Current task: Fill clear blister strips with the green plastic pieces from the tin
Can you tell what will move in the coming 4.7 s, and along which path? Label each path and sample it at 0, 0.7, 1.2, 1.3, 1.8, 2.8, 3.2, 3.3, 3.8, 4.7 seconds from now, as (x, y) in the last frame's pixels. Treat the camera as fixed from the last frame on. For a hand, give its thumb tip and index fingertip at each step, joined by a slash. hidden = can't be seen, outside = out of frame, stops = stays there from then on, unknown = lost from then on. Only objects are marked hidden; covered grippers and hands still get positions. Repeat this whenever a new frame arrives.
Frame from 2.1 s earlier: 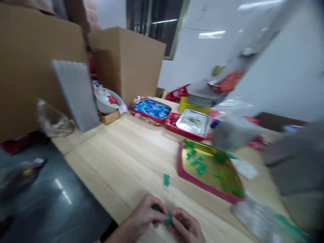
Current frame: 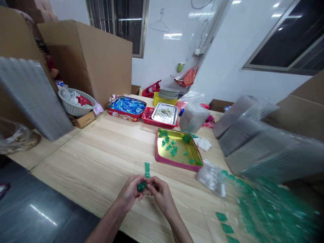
green plastic piece: (144, 185) (148, 188) (150, 192) (150, 190) (150, 187) (149, 178) stops
green plastic piece: (140, 188) (139, 189) (140, 190) (140, 189) hidden hidden (142, 177) (141, 179) (146, 185) (151, 195)
left hand: (143, 174)/(146, 179) (150, 186)/(147, 186) (149, 193)/(147, 190) (149, 191)/(146, 189) (149, 187)/(147, 185) (148, 176)/(148, 176) (143, 166)/(146, 173) (139, 164)/(144, 173) (145, 179)/(147, 181) (149, 194)/(147, 191)
right hand: (146, 184)/(146, 185) (148, 188)/(150, 184) (150, 194)/(154, 191) (149, 192)/(154, 188) (149, 190)/(150, 183) (154, 178)/(152, 178) (153, 178)/(150, 180) (149, 181)/(147, 182) (148, 190)/(150, 189) (152, 192)/(155, 194)

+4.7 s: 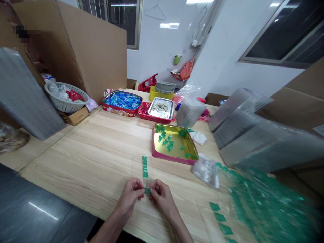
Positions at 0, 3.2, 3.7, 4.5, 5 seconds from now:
stack of clear blister strips: (206, 171) (217, 169) (213, 173) (129, 180) (126, 181)
right hand: (148, 188)/(151, 190) (215, 184)/(211, 183) (215, 187)/(207, 184) (126, 199)/(126, 199) (125, 198)/(125, 203)

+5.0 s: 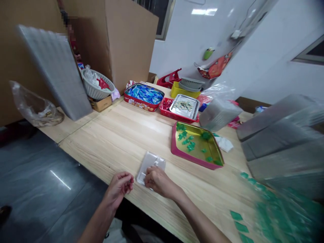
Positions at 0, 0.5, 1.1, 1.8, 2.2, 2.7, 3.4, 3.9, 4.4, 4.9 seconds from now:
clear blister strip: hidden hidden (189, 173) (185, 179) stops
clear blister strip: hidden hidden hidden hidden hidden hidden (159, 154) (161, 143) stops
clear blister strip: hidden hidden hidden hidden hidden hidden hidden hidden (154, 154) (146, 136)
left hand: (134, 176)/(133, 179) (135, 177)/(134, 181) (135, 177)/(135, 180) (134, 177)/(133, 181) (135, 179)/(134, 183) (145, 178)/(143, 183) (143, 180)/(141, 186) (144, 180)/(143, 185) (141, 181)/(141, 186) (144, 179)/(144, 185)
right hand: (148, 184)/(147, 189) (146, 187)/(145, 187) (172, 179)/(171, 183) (146, 182)/(146, 187) (147, 183)/(146, 185) (146, 177)/(147, 183) (157, 157)/(154, 158) (145, 179)/(145, 183) (154, 156)/(152, 162) (145, 182)/(147, 182)

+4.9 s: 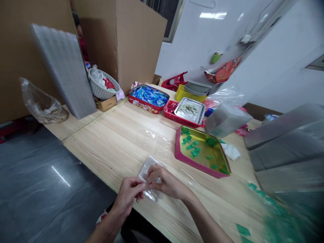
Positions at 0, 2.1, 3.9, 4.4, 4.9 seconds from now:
stack of clear blister strips: (151, 178) (152, 175) hidden (125, 163) (125, 163)
green plastic piece: hidden hidden hidden (200, 191) (189, 202)
right hand: (148, 187)/(149, 187) (151, 191)/(151, 190) (218, 157)/(219, 155) (206, 193)/(201, 187) (193, 207)/(192, 199)

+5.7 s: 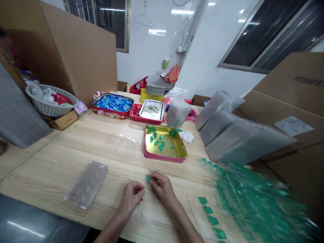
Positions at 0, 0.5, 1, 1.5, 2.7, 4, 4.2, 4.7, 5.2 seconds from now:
green plastic piece: (149, 178) (153, 178) (148, 186) (147, 179) stops
right hand: (151, 181)/(148, 179) (154, 176)/(154, 177) (150, 184)/(150, 184) (148, 178)/(148, 181) (167, 141)/(168, 139) (150, 188)/(145, 187) (149, 186)/(144, 189) (147, 187)/(143, 189) (160, 148)/(159, 146)

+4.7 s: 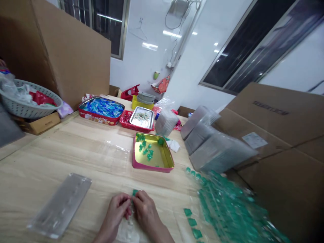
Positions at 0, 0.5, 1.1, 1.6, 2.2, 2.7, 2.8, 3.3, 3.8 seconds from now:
green plastic piece: hidden (150, 155) (144, 187) (133, 209) stops
green plastic piece: hidden hidden hidden hidden hidden hidden (151, 157) (153, 157) (134, 195)
left hand: (133, 198)/(133, 202) (134, 197)/(131, 201) (130, 197)/(130, 198) (129, 197)/(129, 198) (132, 195)/(130, 198) (133, 195)/(131, 198) (133, 195)/(131, 199) (132, 196)/(130, 199) (137, 199)/(133, 195)
right hand: (134, 201)/(129, 204) (149, 157)/(149, 156) (145, 187)/(144, 185) (137, 210)/(134, 209) (152, 167)/(149, 164) (149, 154)/(149, 156) (150, 153)/(150, 156) (153, 159)/(154, 153) (135, 198)/(134, 192)

